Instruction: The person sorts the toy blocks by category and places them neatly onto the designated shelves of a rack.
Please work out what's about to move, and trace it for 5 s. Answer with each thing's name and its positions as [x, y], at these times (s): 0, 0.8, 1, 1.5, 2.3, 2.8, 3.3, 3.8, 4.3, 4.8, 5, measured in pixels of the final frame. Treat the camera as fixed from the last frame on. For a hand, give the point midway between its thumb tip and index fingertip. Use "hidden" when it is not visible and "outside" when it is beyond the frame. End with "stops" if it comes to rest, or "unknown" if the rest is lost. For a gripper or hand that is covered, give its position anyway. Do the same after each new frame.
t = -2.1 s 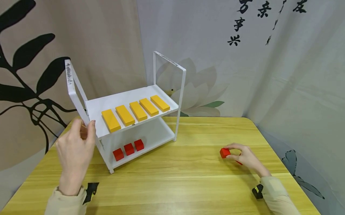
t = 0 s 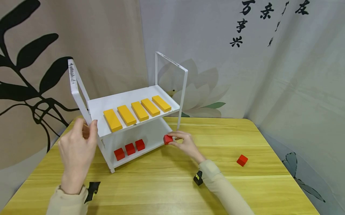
red cube block: [168, 139] [150, 142] stops
red cube block: [242, 160] [242, 160] [242, 160] [242, 160] [242, 160] [242, 160] [242, 160] [242, 160] [242, 160] [235, 157] [232, 154]
right hand: [165, 139] [147, 141] [146, 140] [147, 139] [175, 141] [212, 143] [231, 151] [237, 159] [237, 159] [231, 155] [227, 153]

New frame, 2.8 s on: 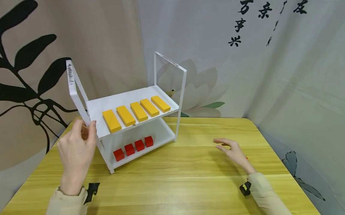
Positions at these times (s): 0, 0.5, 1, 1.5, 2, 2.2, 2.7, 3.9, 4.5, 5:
red cube block: [242, 160] [242, 160] [242, 160] [241, 159] [235, 156] [231, 154] [217, 147] [177, 138] [165, 138] [159, 139]
right hand: [211, 143] [230, 150] [237, 159] [237, 159] [231, 155] [227, 153] [213, 146] [174, 138] [161, 138] [155, 138]

